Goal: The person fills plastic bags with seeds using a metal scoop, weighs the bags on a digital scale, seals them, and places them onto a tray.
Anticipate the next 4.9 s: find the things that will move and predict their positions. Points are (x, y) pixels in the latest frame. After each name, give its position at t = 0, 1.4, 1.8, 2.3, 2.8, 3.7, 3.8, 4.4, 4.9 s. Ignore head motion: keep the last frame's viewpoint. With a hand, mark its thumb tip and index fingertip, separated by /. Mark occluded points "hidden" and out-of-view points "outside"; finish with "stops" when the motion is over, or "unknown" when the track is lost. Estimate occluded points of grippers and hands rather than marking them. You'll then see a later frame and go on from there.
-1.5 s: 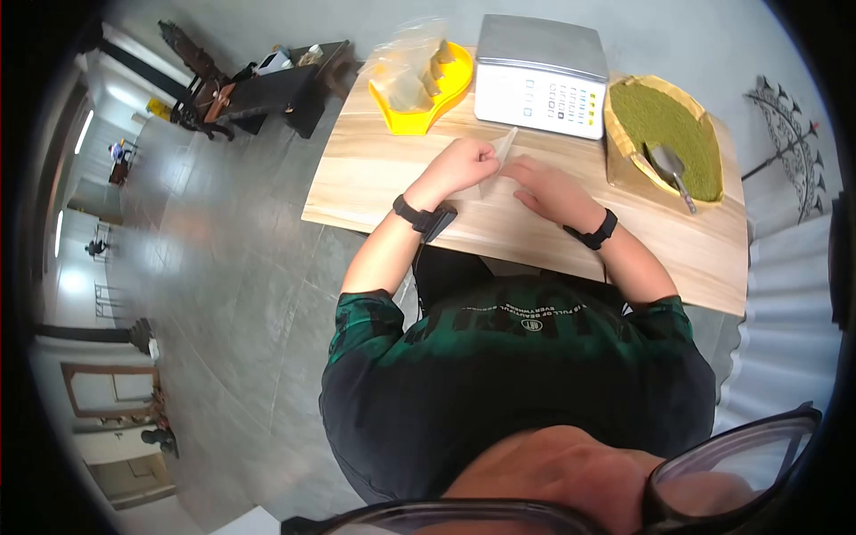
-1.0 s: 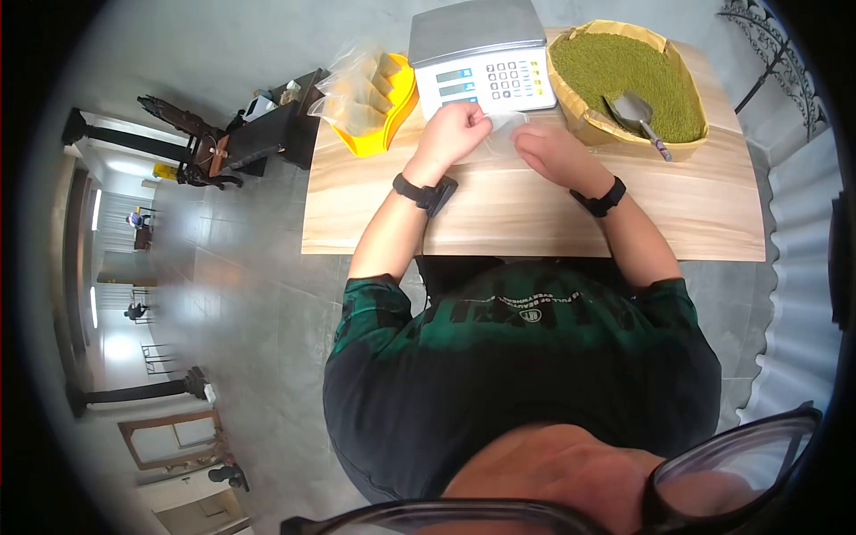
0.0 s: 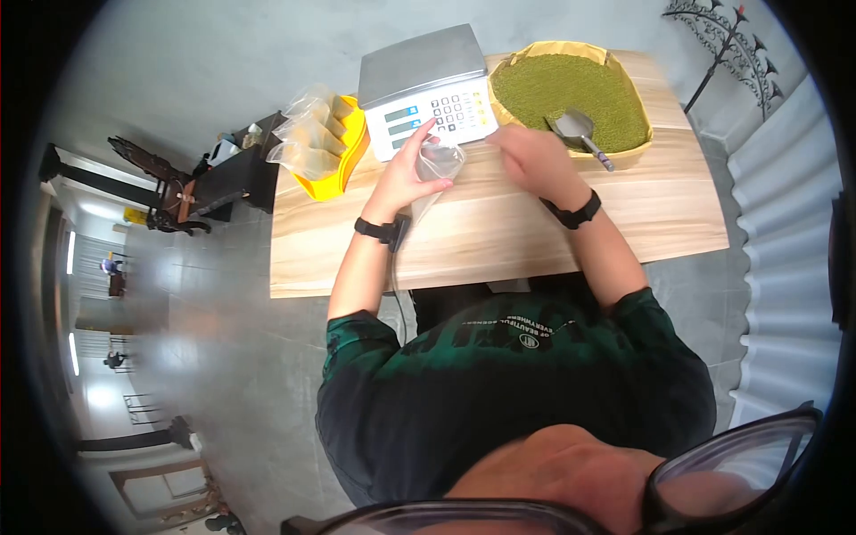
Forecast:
clear plastic zip bag: (435, 174) (453, 159) (442, 157) (440, 174) (435, 187) (432, 182) (433, 180) (431, 179) (408, 176)
metal scoop: (576, 130) (565, 100) (571, 92) (558, 112) (480, 180) (561, 125) (597, 132) (568, 117) (572, 113)
left hand: (452, 187)/(434, 121) (458, 179)/(455, 114) (456, 176)/(442, 111) (450, 187)/(440, 123) (447, 205)/(451, 140) (441, 194)/(442, 132) (439, 192)/(441, 131) (435, 192)/(435, 126) (412, 181)/(407, 122)
right hand: (510, 152)/(493, 137) (576, 117)/(590, 124) (587, 121)/(597, 128) (578, 148)/(577, 151) (516, 197)/(525, 194) (599, 142)/(608, 149) (628, 143)/(636, 149) (581, 118)/(593, 121) (590, 131)/(600, 134)

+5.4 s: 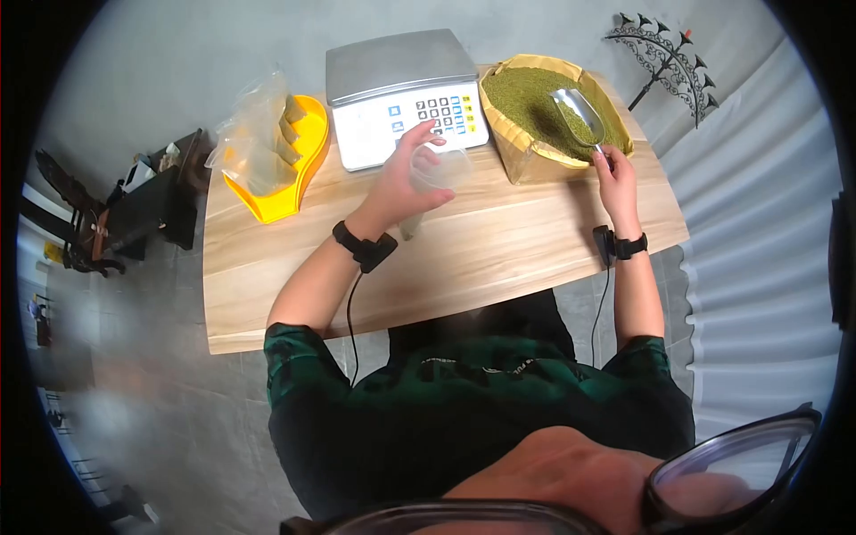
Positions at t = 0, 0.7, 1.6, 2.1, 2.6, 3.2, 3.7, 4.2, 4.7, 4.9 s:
metal scoop: (579, 119) (503, 166) (513, 142) (569, 125) (581, 117) (589, 116) (500, 161) (468, 161) (559, 132) (570, 133)
right hand: (594, 153)/(595, 152) (554, 190)/(549, 179) (565, 145)/(566, 143) (590, 132)/(598, 132) (597, 138)/(602, 140) (609, 155)/(608, 150) (552, 183)/(548, 173) (530, 160)/(531, 149) (602, 153)/(603, 146) (602, 147)/(608, 143)

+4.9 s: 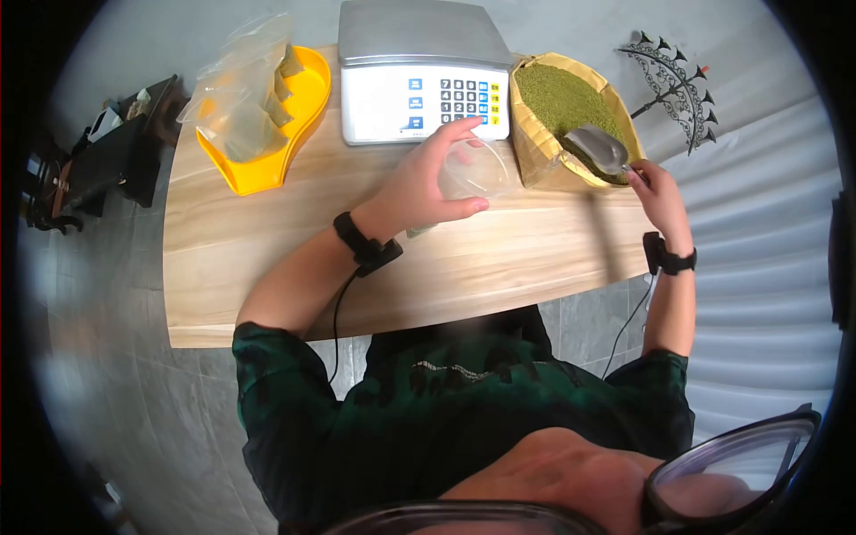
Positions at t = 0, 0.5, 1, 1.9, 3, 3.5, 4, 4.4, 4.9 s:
metal scoop: (598, 150) (560, 117) (603, 131) (533, 173) (579, 150) (577, 130) (582, 125) (618, 132) (630, 134)
right hand: (629, 173)/(632, 169) (579, 135)/(582, 134) (615, 166)/(614, 164) (575, 214)/(570, 201) (625, 180)/(624, 177) (600, 149)/(605, 150) (601, 149)/(602, 150) (631, 170)/(627, 166) (640, 174)/(637, 169)

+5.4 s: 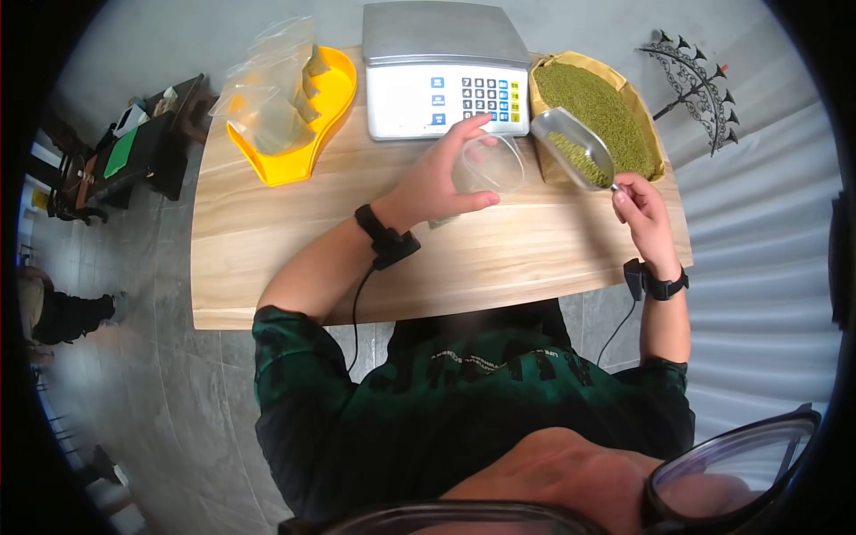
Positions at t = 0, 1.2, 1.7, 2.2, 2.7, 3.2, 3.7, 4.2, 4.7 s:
clear plastic zip bag: (481, 171) (493, 180) (472, 172) (470, 101) (454, 3) stops
metal scoop: (575, 151) (616, 140) (606, 145) stops
left hand: (491, 201)/(489, 119) (496, 205)/(509, 177) (479, 214)/(479, 209) (451, 74)/(442, 62) outside (475, 57)/(473, 39) (474, 134)/(479, 142) (459, 136)/(463, 152) (456, 135)/(461, 156)
right hand: (618, 192)/(612, 179) (642, 167)/(644, 164) (533, 158)/(531, 131) (513, 45)/(506, 54) outside (532, 64)/(523, 51) (487, 134)/(486, 144) (481, 142)/(483, 149) (469, 149)/(472, 155)

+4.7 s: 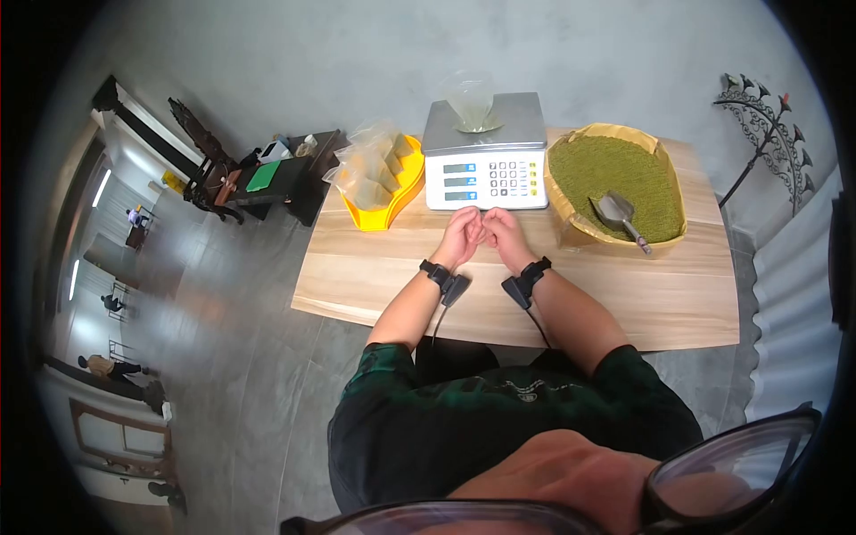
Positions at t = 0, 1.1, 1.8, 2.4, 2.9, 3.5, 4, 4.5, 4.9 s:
clear plastic zip bag: (472, 103) (472, 103) (472, 103) (472, 103) (472, 103) (472, 103) (472, 103) (411, 138) (394, 152)
left hand: (473, 208)/(476, 223) (487, 211)/(489, 217) (487, 210)/(491, 217) (485, 208)/(488, 217) (484, 209)/(486, 218) (487, 207)/(488, 217) (453, 89)/(426, 65) (378, 110)/(382, 115) (378, 129)/(379, 131)

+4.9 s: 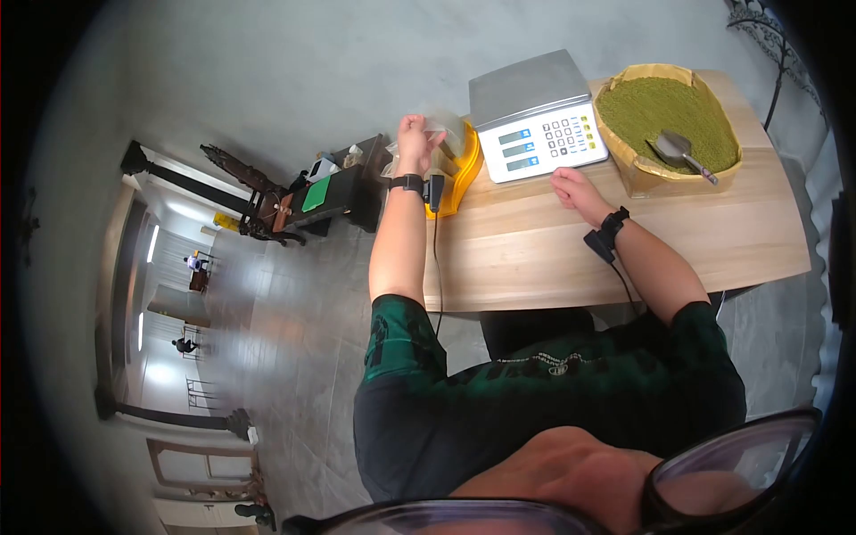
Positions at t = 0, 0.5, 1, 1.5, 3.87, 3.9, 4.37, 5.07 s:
left hand: (423, 116)/(425, 118) (435, 123)/(426, 119) (546, 176)/(548, 186) (545, 177)/(546, 185) (547, 177)/(548, 186) (547, 177)/(548, 186) (547, 177)/(548, 186) (461, 140)/(462, 135)

